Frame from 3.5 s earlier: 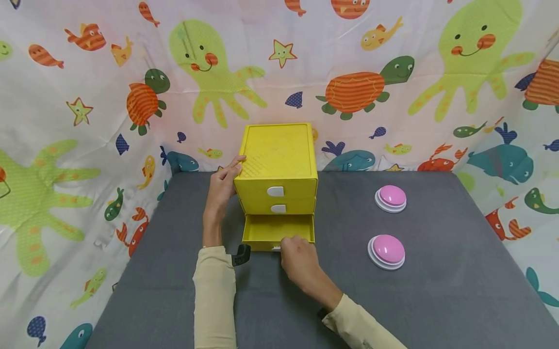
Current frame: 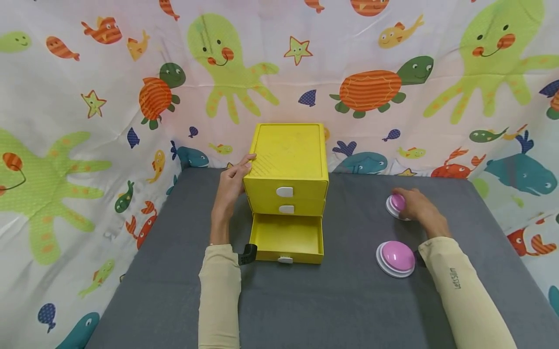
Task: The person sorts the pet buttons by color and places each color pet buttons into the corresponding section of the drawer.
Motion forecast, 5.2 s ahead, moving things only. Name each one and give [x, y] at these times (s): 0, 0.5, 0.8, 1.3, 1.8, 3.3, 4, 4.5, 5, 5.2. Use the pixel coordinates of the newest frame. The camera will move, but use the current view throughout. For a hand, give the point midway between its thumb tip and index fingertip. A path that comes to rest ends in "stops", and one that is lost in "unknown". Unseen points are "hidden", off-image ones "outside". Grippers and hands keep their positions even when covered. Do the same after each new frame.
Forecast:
pink pet button with white base: [400, 205] [404, 206] [393, 206] [357, 217] [297, 232] [269, 237] stops
right hand: [397, 204] [400, 205] [388, 206] [353, 217] [297, 232] [272, 234] [342, 219] [379, 241] [387, 254] [388, 253]

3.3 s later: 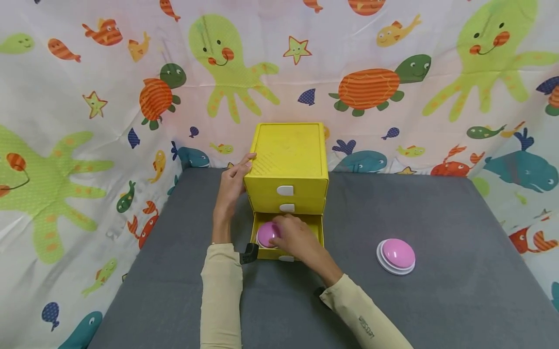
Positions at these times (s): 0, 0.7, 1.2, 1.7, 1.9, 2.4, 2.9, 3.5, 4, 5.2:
pink pet button with white base: [397, 256] [397, 256] [394, 256] [392, 253] [391, 254] [362, 235] [312, 230] [302, 235] stops
right hand: [273, 232] [342, 217] [380, 239] [387, 251] [389, 250] [358, 234] [310, 230] [299, 235] [302, 231] [292, 256]

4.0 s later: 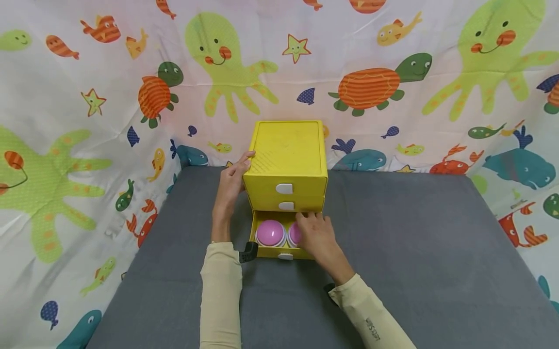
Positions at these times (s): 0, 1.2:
right hand: [302, 230] [292, 255]

